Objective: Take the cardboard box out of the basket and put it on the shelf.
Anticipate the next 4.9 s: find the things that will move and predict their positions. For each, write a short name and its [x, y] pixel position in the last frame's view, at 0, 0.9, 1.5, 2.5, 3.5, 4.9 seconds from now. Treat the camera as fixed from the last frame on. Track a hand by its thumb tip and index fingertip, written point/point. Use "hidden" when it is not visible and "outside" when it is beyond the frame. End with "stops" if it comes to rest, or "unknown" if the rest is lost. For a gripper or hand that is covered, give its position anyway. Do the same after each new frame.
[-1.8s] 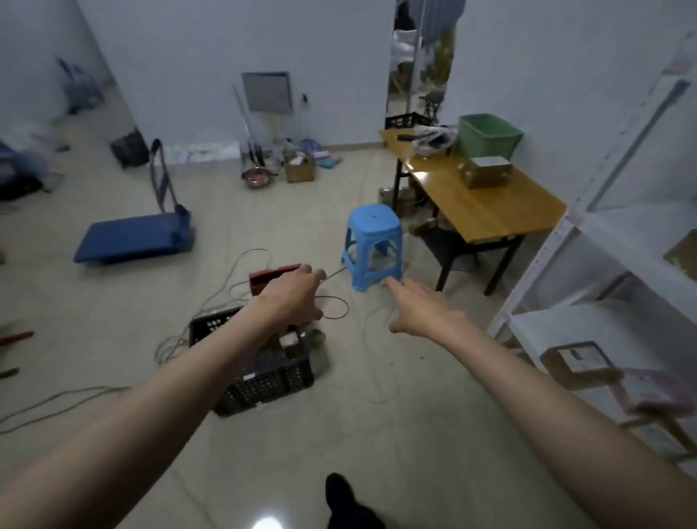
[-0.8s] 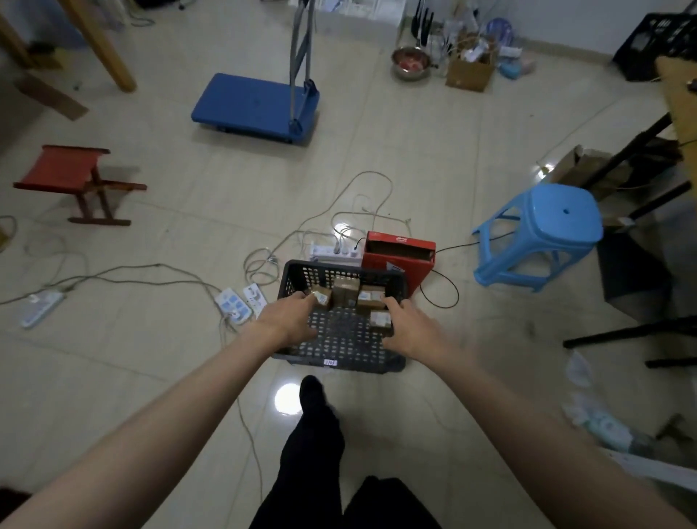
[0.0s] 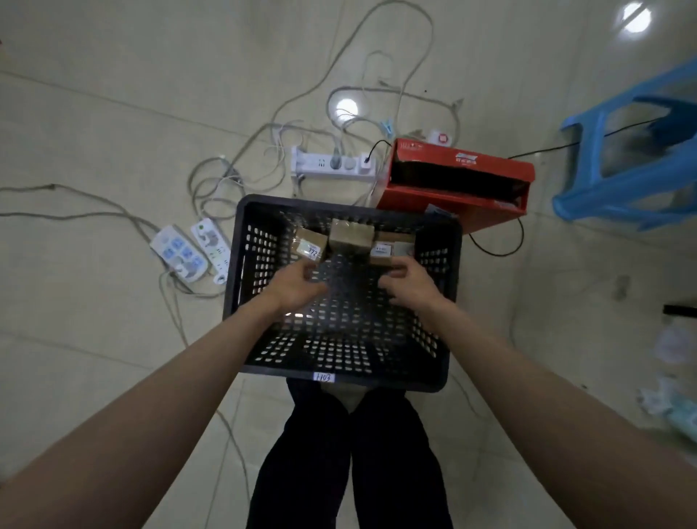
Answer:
long taped cardboard box: [351, 238] [344, 304] [465, 354] hidden hidden hidden
left hand: [331, 286]/[319, 267] [327, 315]/[318, 323] [445, 422]/[431, 373] unknown
right hand: [377, 281]/[388, 263] [363, 318]/[365, 326] [520, 410]/[494, 378] unknown

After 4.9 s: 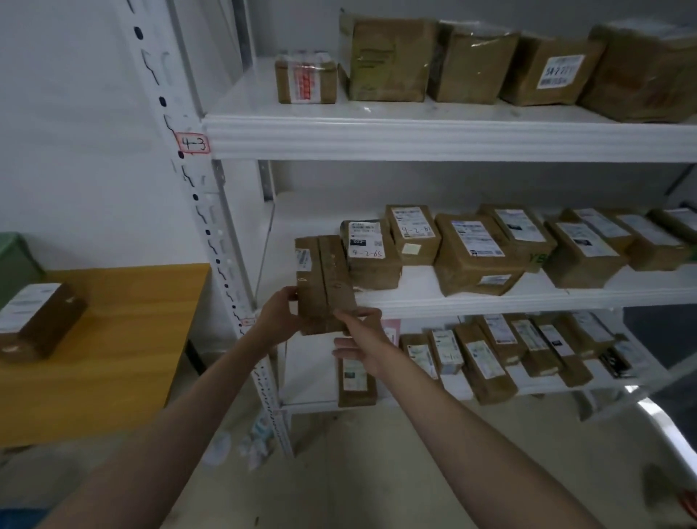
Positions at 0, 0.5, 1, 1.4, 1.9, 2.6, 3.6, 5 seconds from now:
left hand: [314, 320]/[300, 289] [313, 328]/[287, 294] [334, 469]/[304, 407] outside unknown
right hand: [333, 310]/[350, 310] [356, 327]/[365, 311] [403, 420]/[381, 374] outside outside outside outside outside

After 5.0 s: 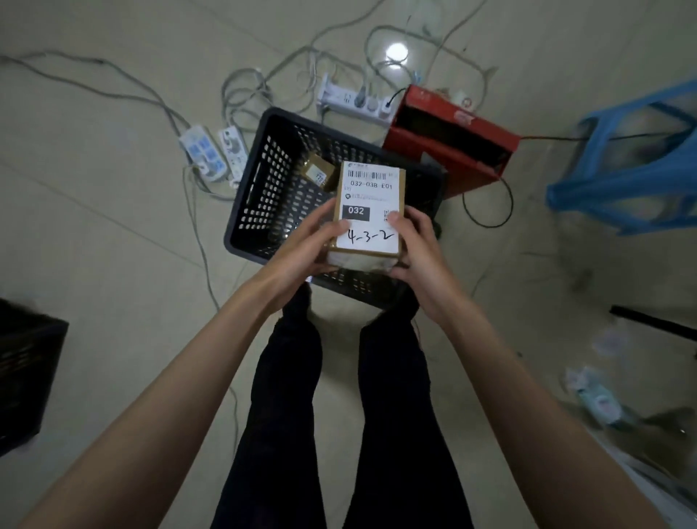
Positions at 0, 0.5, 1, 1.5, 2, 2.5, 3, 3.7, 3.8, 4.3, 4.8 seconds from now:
small cardboard box marked 4-3-2: [368, 215] outside hidden hidden hidden hidden hidden hidden hidden hidden hidden
left hand: [351, 224]/[345, 201] outside/[649, 221] unknown
right hand: [387, 216]/[393, 208] outside unknown

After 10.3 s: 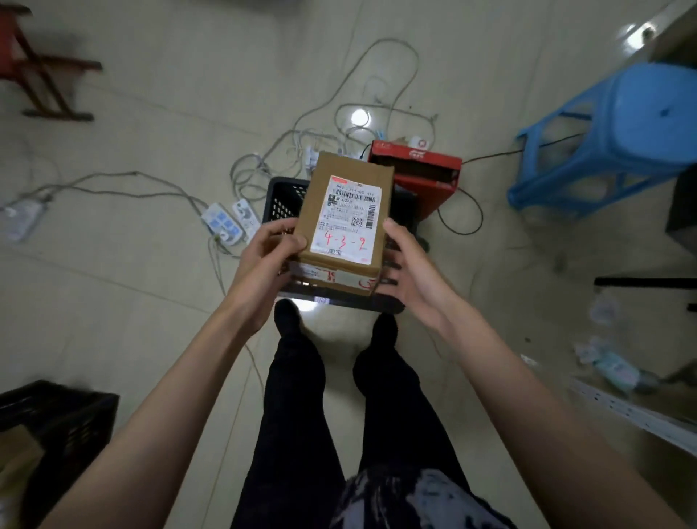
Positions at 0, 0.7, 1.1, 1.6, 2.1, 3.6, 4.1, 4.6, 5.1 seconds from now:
cardboard box marked 4-3-9 in red: [344, 224] [619, 236] outside hidden hidden hidden hidden hidden hidden
left hand: [302, 243]/[303, 230] [539, 269]/[597, 189] outside unknown
right hand: [380, 225]/[376, 224] outside/[687, 289] outside unknown

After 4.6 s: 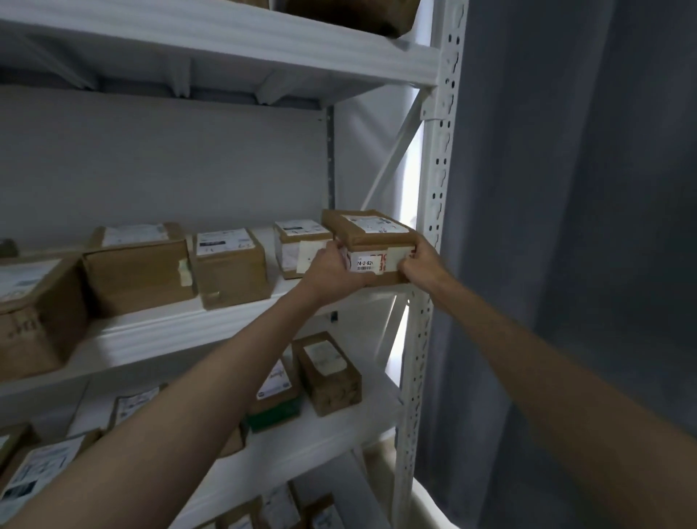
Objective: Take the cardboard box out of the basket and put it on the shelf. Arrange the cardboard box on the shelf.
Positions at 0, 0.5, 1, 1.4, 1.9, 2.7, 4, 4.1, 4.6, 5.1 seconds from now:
left hand: [378, 276]/[357, 247] [323, 346]/[319, 300] outside unknown
right hand: [406, 264]/[397, 237] [402, 324]/[407, 294] outside/[190, 519] outside unknown

